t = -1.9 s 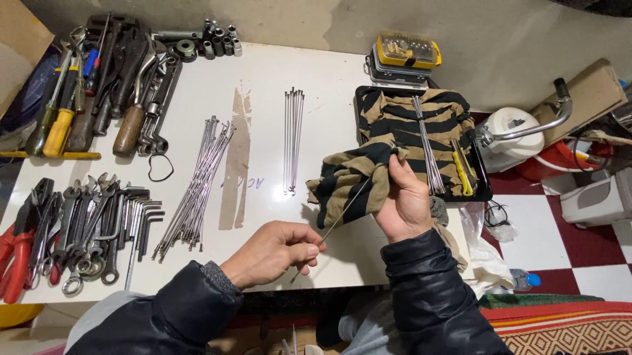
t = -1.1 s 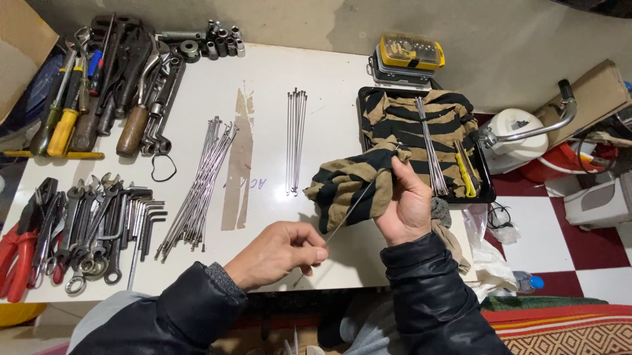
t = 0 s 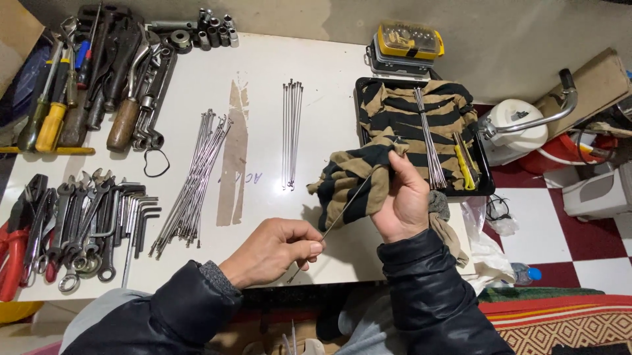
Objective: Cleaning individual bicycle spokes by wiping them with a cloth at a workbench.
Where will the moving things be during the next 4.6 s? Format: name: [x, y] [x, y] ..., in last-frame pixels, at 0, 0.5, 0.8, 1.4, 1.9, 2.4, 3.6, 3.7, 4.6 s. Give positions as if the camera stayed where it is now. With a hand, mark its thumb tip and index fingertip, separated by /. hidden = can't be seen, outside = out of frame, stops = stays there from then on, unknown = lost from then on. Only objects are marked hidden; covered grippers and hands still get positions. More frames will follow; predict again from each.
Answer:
metal bicycle spoke: [340, 216] [342, 215] [342, 216] [341, 212] [343, 204] [347, 211] [339, 191] [337, 184] [333, 181]
tan and black striped cloth: [355, 182] [360, 183] [358, 185] [356, 185] [354, 188] [371, 176] [339, 197] [328, 205] [327, 218]
left hand: [318, 249]/[322, 251] [317, 254]/[315, 253] [317, 254]/[320, 255] [317, 251]/[317, 247] [314, 248]/[317, 242] [312, 250]/[318, 254] [307, 233]/[317, 232] [306, 231]/[317, 231] [308, 232]/[310, 224]
right hand: [394, 160]/[391, 143] [395, 159]/[393, 145] [393, 158]/[391, 148] [388, 161]/[384, 150] [387, 164]/[385, 151] [413, 152]/[407, 147] [353, 176]/[342, 158] [337, 185]/[326, 172] [328, 203]/[313, 194]

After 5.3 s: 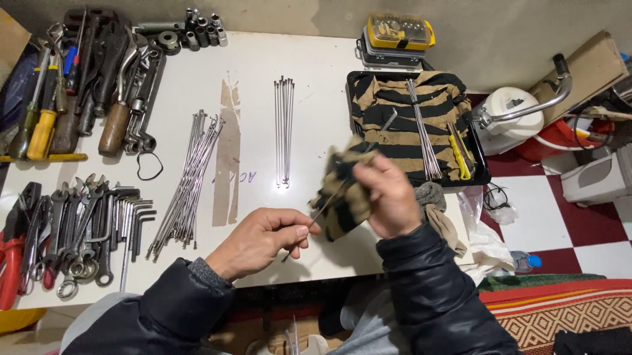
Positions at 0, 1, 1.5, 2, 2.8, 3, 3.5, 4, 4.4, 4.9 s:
metal bicycle spoke: [341, 186] [334, 184] [342, 197] [332, 188] [335, 184] [339, 203] [333, 190] [341, 204] [335, 196] [337, 196]
tan and black striped cloth: [348, 189] [326, 213] [370, 184] [327, 206] [322, 215] [347, 189] [335, 202] [353, 189] [347, 196] [342, 196]
left hand: [305, 230]/[316, 234] [302, 227]/[305, 217] [305, 241]/[308, 231] [300, 232]/[303, 223] [300, 227]/[310, 226] [303, 236]/[315, 239] [300, 232]/[306, 224] [306, 242]/[317, 244] [301, 234]/[310, 232] [303, 235]/[311, 232]
right hand: [359, 170]/[347, 158] [326, 188]/[326, 187] [402, 145]/[394, 139] [347, 175]/[353, 184] [335, 190]/[333, 187] [390, 149]/[387, 150] [346, 178]/[340, 173] [378, 155]/[372, 150] [363, 164]/[356, 154] [357, 165]/[358, 169]

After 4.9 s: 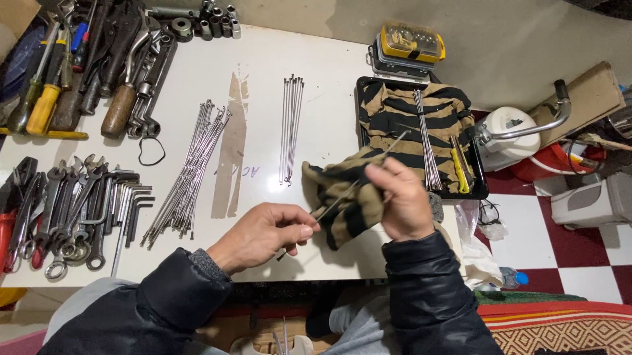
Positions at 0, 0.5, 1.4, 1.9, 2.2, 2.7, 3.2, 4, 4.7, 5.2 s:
metal bicycle spoke: [345, 195] [342, 198] [347, 202] [348, 203] [347, 204] [349, 207] [348, 211] [345, 217] [344, 211] [346, 216]
tan and black striped cloth: [351, 195] [355, 194] [365, 187] [366, 190] [366, 189] [370, 188] [369, 190] [365, 187] [374, 177] [373, 183]
left hand: [308, 231]/[316, 229] [307, 232]/[310, 226] [309, 239]/[314, 236] [310, 239]/[317, 241] [309, 244]/[310, 236] [312, 246]/[313, 241] [313, 247]/[316, 248] [314, 254]/[320, 257] [315, 253]/[317, 250] [312, 255]/[313, 259]
right hand: [369, 166]/[369, 170] [380, 163]/[376, 159] [407, 156]/[402, 157] [410, 162]/[404, 144] [412, 159]/[408, 144] [417, 157]/[408, 144] [416, 158]/[403, 147] [407, 157]/[405, 150] [420, 151]/[420, 148] [405, 155]/[411, 152]

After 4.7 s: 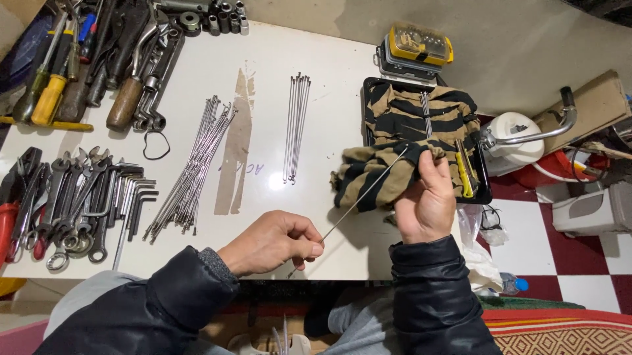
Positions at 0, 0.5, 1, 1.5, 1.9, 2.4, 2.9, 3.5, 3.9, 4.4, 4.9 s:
metal bicycle spoke: [349, 211] [350, 216] [341, 220] [341, 217] [343, 221] [339, 220] [339, 218] [336, 221] [339, 225] [335, 217] [334, 199]
tan and black striped cloth: [380, 177] [379, 184] [369, 175] [367, 182] [370, 195] [367, 185] [365, 187] [364, 184] [365, 196] [362, 194] [367, 189]
left hand: [319, 252]/[320, 249] [315, 254]/[316, 258] [319, 252]/[323, 252] [317, 248]/[321, 250] [317, 249]/[322, 250] [319, 247]/[322, 248] [318, 246]/[321, 246] [319, 246]/[323, 246] [320, 249]/[324, 249] [311, 231]/[324, 225] [313, 215]/[319, 212]
right hand: [428, 153]/[427, 151] [413, 157]/[419, 154] [386, 165]/[392, 156] [383, 171]/[389, 161] [411, 160]/[413, 154] [396, 162]/[401, 152] [391, 162]/[397, 152] [392, 165]/[391, 157] [393, 162]/[395, 152] stops

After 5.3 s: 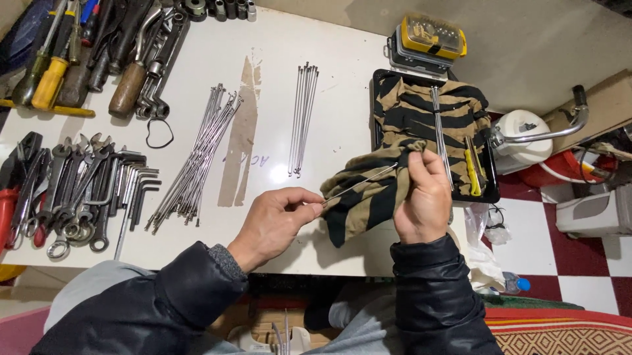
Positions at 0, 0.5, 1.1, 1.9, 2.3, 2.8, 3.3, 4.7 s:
tan and black striped cloth: [366, 192] [361, 198] [363, 199] [357, 184] [356, 190] [358, 194] [365, 190] [351, 194]
left hand: [317, 208]/[324, 204] [316, 208]/[322, 205] [320, 208]/[325, 205] [319, 208]/[323, 204] [317, 208]/[321, 204] [316, 209]/[318, 204] [314, 201]/[308, 215] [319, 209]/[324, 212]
right hand: [418, 151]/[416, 149] [403, 155]/[401, 152] [409, 155]/[410, 154] [381, 166]/[385, 157] [389, 162]/[393, 155] [399, 158]/[404, 153] [410, 155]/[416, 150] [381, 161]/[379, 160]

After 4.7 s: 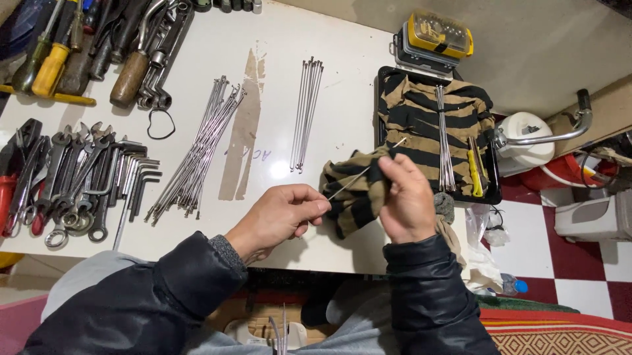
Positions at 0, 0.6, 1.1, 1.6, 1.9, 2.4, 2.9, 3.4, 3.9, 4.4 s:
metal bicycle spoke: [341, 190] [353, 182] [350, 196] [355, 158] [357, 160] [349, 155] [351, 169] [351, 170] [350, 180] [346, 172]
tan and black striped cloth: [355, 191] [351, 199] [377, 187] [336, 223] [338, 211] [345, 228] [348, 220] [337, 218] [373, 168] [343, 186]
left hand: [323, 205]/[327, 209] [325, 204]/[328, 206] [327, 211]/[333, 215] [321, 193]/[325, 190] [318, 194]/[328, 171] [320, 190]/[326, 186] [321, 198]/[326, 195] [319, 201]/[326, 197] [323, 208]/[333, 210] [321, 202]/[329, 200]
right hand: [387, 159]/[385, 158] [366, 169]/[371, 172] [428, 145]/[434, 157] [349, 187]/[348, 185] [357, 200]/[351, 193] [363, 217]/[355, 185] [382, 197]/[374, 175] [343, 182]/[339, 180] [411, 137]/[404, 133] [362, 164]/[356, 158]

